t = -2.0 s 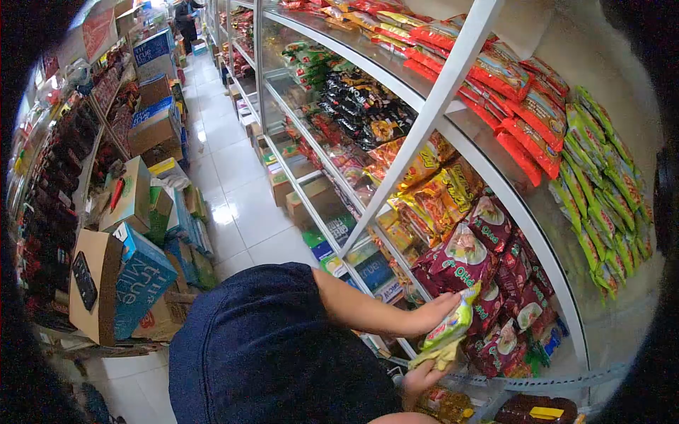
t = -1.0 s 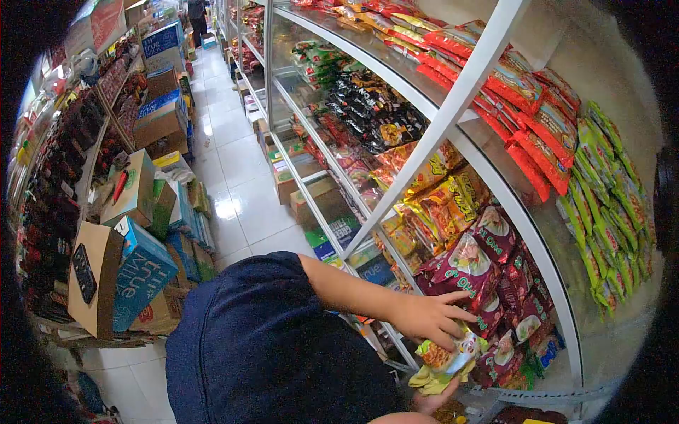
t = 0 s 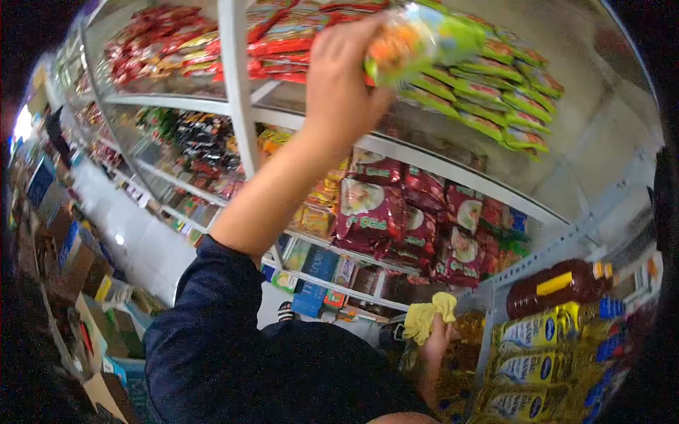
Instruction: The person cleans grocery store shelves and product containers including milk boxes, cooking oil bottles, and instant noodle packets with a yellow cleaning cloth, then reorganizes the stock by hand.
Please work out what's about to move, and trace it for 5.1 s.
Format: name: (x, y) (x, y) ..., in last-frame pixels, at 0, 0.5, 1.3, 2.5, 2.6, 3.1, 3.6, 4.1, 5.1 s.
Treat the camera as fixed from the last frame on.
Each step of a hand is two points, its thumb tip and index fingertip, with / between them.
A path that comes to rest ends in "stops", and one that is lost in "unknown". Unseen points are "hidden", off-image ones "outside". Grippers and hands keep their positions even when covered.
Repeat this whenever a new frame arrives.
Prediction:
green instant noodle packet: (422, 42) (487, 49) hidden hidden hidden hidden hidden hidden hidden
yellow cleaning cloth: (429, 317) (438, 329) (510, 258) (460, 147) (444, 146) (503, 165) (343, 100) (432, 128) (536, 168)
left hand: (389, 73)/(383, 23) (466, 36)/outside (391, 147)/(380, 119) (382, 153)/(362, 128) (380, 154)/(362, 127) (497, 203)/(506, 154) (360, 136)/(348, 119) (476, 194)/(447, 163) (443, 184)/(428, 146)
right hand: (438, 316)/(442, 310) (438, 332)/(442, 326) (508, 266)/(531, 255) (466, 139)/(462, 124) (456, 134)/(456, 110) (515, 157)/(518, 154) (514, 159)/(516, 155) (513, 156)/(516, 152) (536, 170)/(545, 162)

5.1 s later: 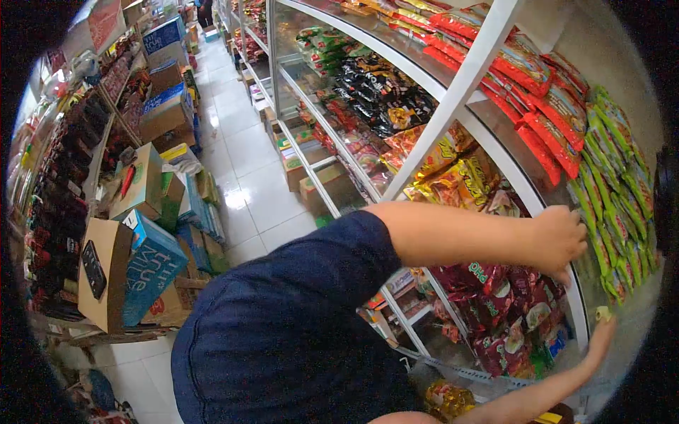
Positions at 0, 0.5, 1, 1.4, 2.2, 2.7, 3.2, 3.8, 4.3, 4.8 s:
yellow cleaning cloth: (603, 314) (603, 309) (601, 324) (607, 326) (601, 334) (608, 326) (608, 323) (598, 315) (579, 258) (583, 244)
left hand: (559, 284)/(569, 246) (559, 286)/(563, 245) (571, 279)/(585, 243) (572, 277)/(586, 246) (566, 272)/(585, 240) (565, 266)/(586, 240) (566, 268)/(585, 243) (569, 269)/(591, 239) (568, 268)/(600, 236) (567, 267)/(597, 236)
right hand: (603, 315)/(611, 314) (604, 311)/(611, 304) (597, 328)/(597, 332) (605, 337)/(605, 338) (603, 333)/(599, 344) (608, 323)/(609, 335) (611, 321)/(611, 332) (595, 314)/(595, 325) (575, 262)/(581, 259) (583, 251)/(587, 252)

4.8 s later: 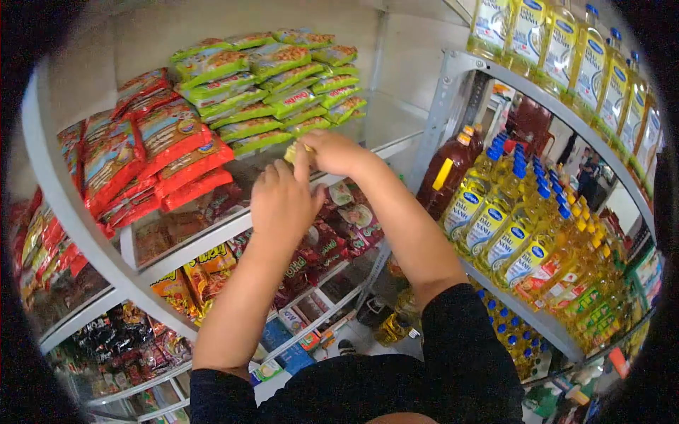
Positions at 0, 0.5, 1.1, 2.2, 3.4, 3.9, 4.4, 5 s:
yellow cleaning cloth: (295, 153) (304, 148) (313, 165) (143, 283) (171, 326) (163, 311) (194, 332) (107, 287)
left hand: (316, 188)/(299, 147) (312, 185)/(300, 163) (332, 197)/(308, 165) (160, 282)/(141, 272) (194, 321)/(171, 313) (177, 316)/(146, 318) (205, 331)/(179, 335) (126, 281)/(99, 291)
right hand: (302, 156)/(303, 148) (317, 147)/(315, 137) (342, 136)/(335, 129) (345, 149)/(341, 144) (348, 145)/(358, 157) (343, 146)/(336, 138) (347, 151)/(351, 159) (342, 146)/(335, 139)

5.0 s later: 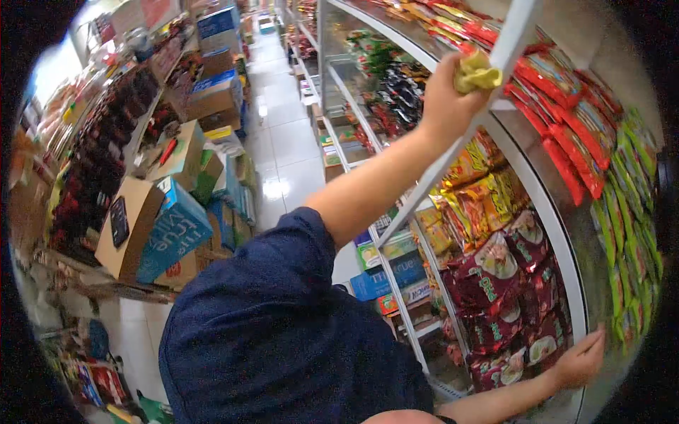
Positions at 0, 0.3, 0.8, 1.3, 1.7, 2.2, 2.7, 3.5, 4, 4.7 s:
yellow cleaning cloth: (476, 73) (450, 157) (442, 143) (416, 194) (449, 143) (422, 184) (411, 199) hidden hidden hidden
left hand: (487, 92)/(471, 65) (456, 161)/(450, 140) (439, 129)/(448, 128) (422, 183)/(426, 192) (442, 120)/(456, 135) (431, 181)/(433, 190) (414, 201)/(417, 195) (408, 165)/(408, 158) (381, 106)/(382, 105) (344, 121)/(336, 122)
right hand: (599, 332)/(604, 324) (601, 332)/(604, 323) (602, 331)/(604, 322) (602, 333)/(604, 325) (598, 341)/(603, 331) (607, 309)/(604, 315) (605, 312)/(606, 309) (605, 316)/(605, 314) (540, 171)/(545, 176) (468, 163)/(474, 164)

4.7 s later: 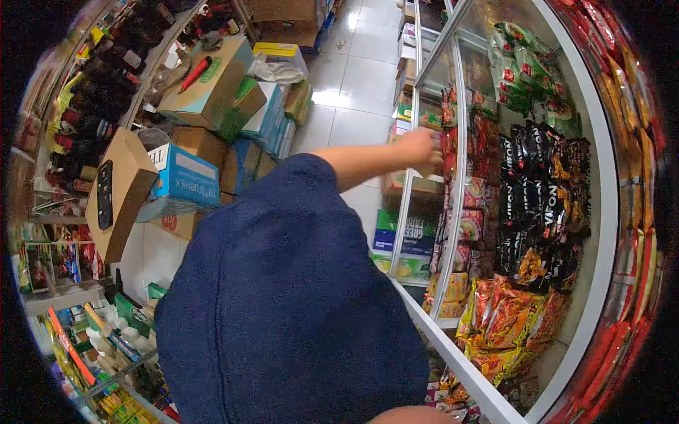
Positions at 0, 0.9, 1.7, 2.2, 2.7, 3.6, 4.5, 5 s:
yellow cleaning cloth: hidden (236, 45) (202, 48) (209, 93) (207, 47) (198, 53) (216, 36) (217, 36)
red box cutter: (195, 73) (195, 73) (195, 73) (195, 73) (195, 73) (194, 70) (192, 58) (192, 58)
left hand: (439, 163)/(428, 154) (228, 33)/(220, 24) (179, 39)/(179, 48) (187, 94)/(193, 95) (189, 45)/(189, 51) (198, 84)/(190, 85) (168, 95)/(156, 102) (165, 144)/(161, 148)
right hand: (502, 372)/(508, 368) (387, 207)/(389, 210) (198, 25)/(190, 24) (97, 86)/(94, 79) (208, 41)/(198, 39) (206, 53)/(196, 51) (221, 54)/(206, 51) (233, 38)/(218, 31)

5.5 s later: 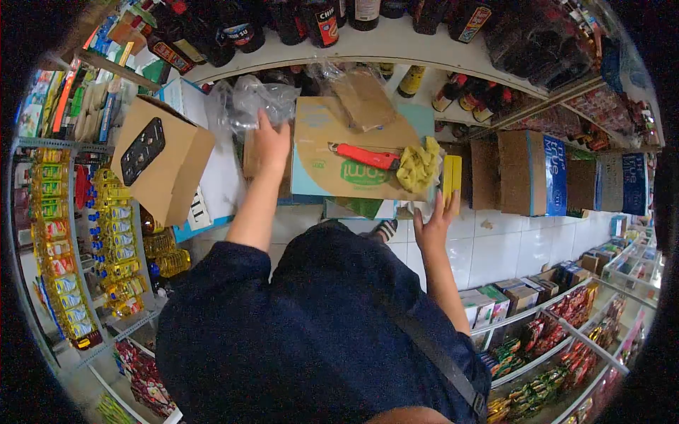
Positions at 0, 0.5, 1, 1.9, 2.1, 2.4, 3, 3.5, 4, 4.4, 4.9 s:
crumpled clear plastic wrap: (250, 106) (406, 127) (540, 209) (441, 214) (428, 219) (447, 188) (449, 227) (432, 247) (447, 243) (441, 199) (345, 127)
cardboard piece in clear plastic: (360, 98) (363, 100) (365, 102) (395, 239) (386, 248) (409, 221) (408, 251) (406, 263) (417, 254) (404, 225) (343, 168)
left hand: (287, 122)/(261, 110) (409, 247)/(422, 199) (371, 140)/(374, 109) (411, 229)/(420, 210) (410, 233)/(412, 206) (394, 218)/(387, 171) (409, 252)/(426, 215) (395, 261)/(413, 228) (424, 242)/(420, 203) (395, 253)/(395, 189) (345, 199)/(333, 169)
right hand: (417, 212)/(438, 191) (396, 207)/(431, 171) (526, 241)/(538, 230) (401, 287)/(430, 228) (379, 296)/(420, 228) (430, 240)/(428, 218) (431, 263)/(448, 225) (417, 293)/(405, 221) (405, 274)/(409, 226) (419, 228)/(422, 193) (376, 186)/(389, 154)

